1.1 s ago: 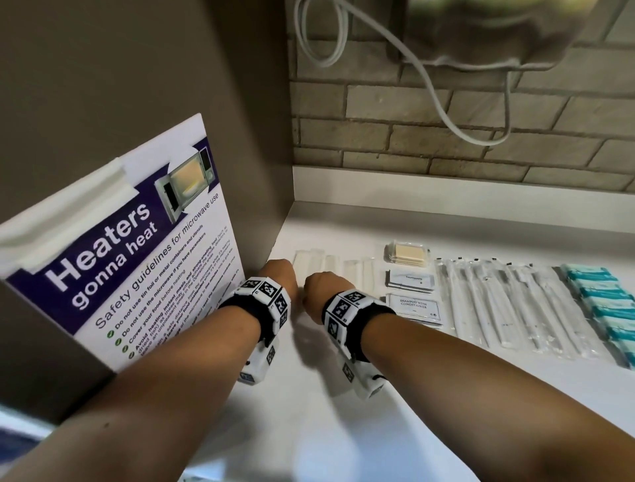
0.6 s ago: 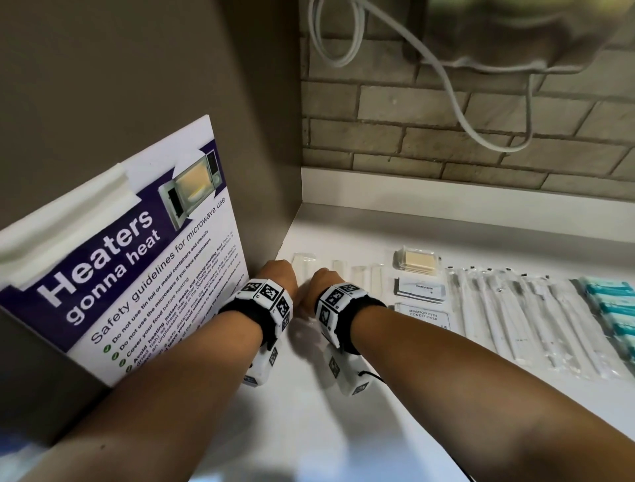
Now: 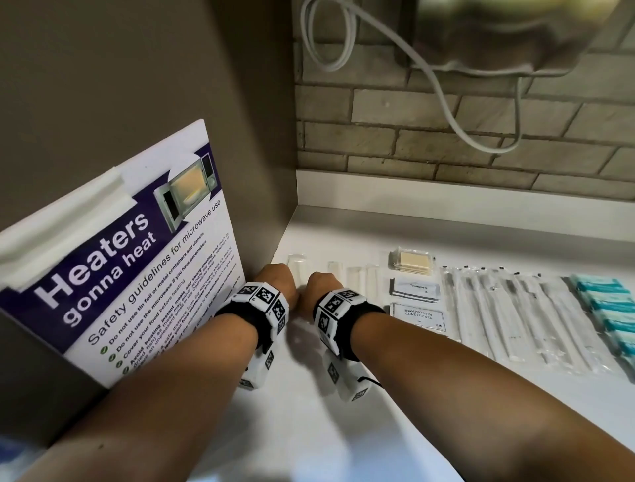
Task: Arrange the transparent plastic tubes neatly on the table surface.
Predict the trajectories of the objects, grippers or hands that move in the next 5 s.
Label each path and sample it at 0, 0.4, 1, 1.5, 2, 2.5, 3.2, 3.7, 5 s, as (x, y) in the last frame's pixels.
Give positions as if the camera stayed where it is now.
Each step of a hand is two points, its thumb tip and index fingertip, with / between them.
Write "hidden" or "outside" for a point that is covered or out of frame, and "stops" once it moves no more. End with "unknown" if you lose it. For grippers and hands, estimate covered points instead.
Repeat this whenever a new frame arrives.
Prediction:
clear plastic tube packet: (308, 268) (312, 266) (315, 279) stops
clear plastic tube packet: (355, 280) (355, 280) (355, 280) (355, 280) (354, 292) stops
left hand: (288, 289)/(280, 289) (295, 285)/(285, 287) (289, 293)/(284, 291) (330, 303)/(331, 284) (343, 347)/(362, 318) (340, 345)/(358, 317) (346, 344)/(359, 318) stops
right hand: (300, 303)/(301, 302) (311, 296)/(309, 298) (319, 303)/(322, 297) (338, 326)/(337, 305) (346, 351)/(354, 323) (338, 352)/(352, 343) (341, 350)/(348, 354) (341, 350)/(356, 337) (340, 351)/(355, 345)

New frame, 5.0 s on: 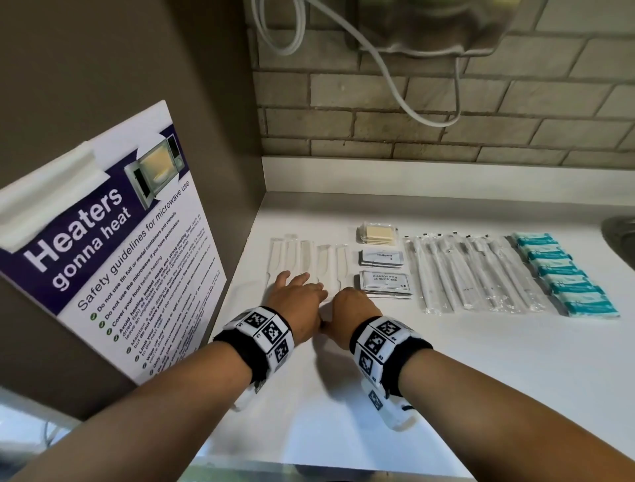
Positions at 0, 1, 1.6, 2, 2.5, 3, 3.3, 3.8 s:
left hand: (323, 310)/(330, 288) (291, 303)/(294, 280) (288, 302)/(290, 285) (287, 302)/(289, 286) (272, 292)/(276, 272) (268, 293)/(269, 286) stops
right hand: (317, 319)/(331, 313) (298, 306)/(304, 296) (292, 307)/(302, 297) (292, 307)/(301, 295) (294, 298)/(289, 271) (289, 298)/(289, 286) stops

